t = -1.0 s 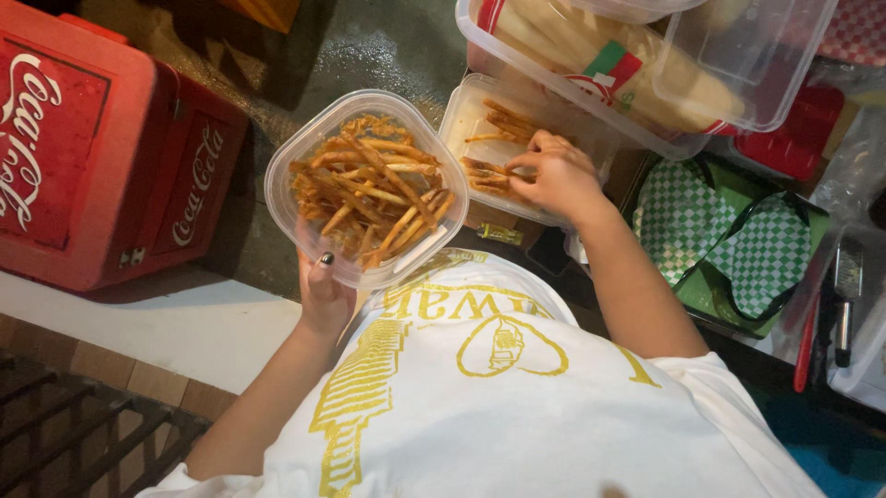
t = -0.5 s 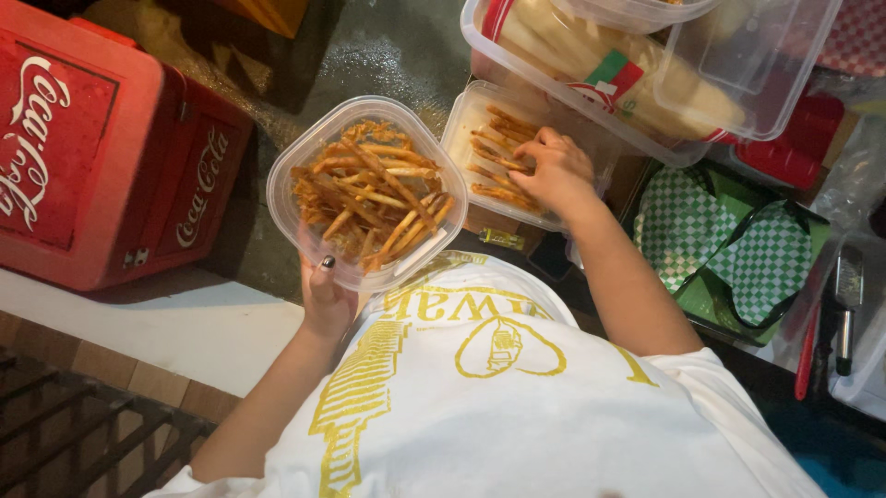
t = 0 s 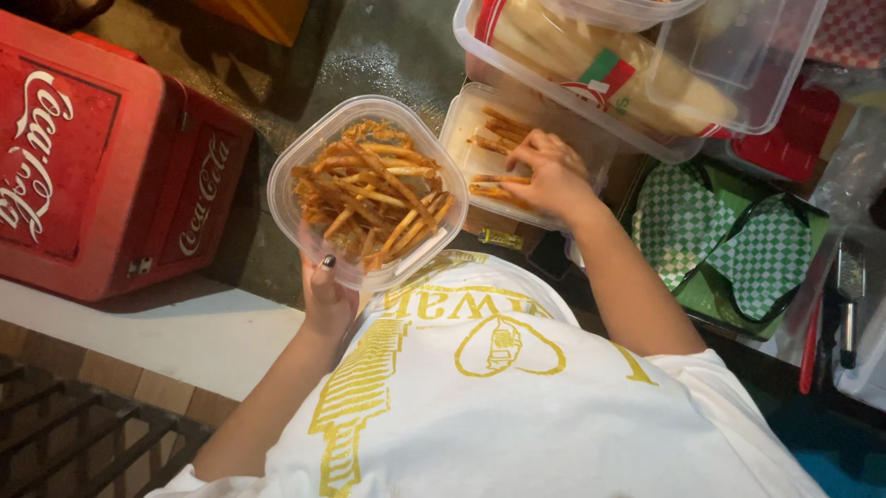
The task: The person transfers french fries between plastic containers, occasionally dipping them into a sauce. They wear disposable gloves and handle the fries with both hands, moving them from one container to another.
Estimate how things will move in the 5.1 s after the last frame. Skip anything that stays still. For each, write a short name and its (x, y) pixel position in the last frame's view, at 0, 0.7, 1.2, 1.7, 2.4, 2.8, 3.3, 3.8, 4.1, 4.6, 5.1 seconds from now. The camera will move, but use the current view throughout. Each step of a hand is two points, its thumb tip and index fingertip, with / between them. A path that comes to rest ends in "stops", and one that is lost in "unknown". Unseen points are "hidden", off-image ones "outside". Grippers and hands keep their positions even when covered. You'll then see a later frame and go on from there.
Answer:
clear square tub of fries: (367, 192) (371, 200) (340, 219) (349, 210) (359, 202) stops
left hand: (332, 265)/(315, 201) (334, 272)/(318, 213) (306, 293)/(293, 229) (317, 278)/(301, 219) (321, 275)/(309, 211) (319, 272)/(311, 207) stops
right hand: (507, 189)/(515, 173) (508, 190)/(513, 171) (506, 192)/(501, 187) (508, 196)/(505, 190) (522, 203)/(513, 197) (523, 206)/(512, 199) (522, 171)/(525, 160) (516, 182)/(519, 175) (514, 187)/(518, 181) (537, 184)/(534, 171) (522, 206)/(516, 201)

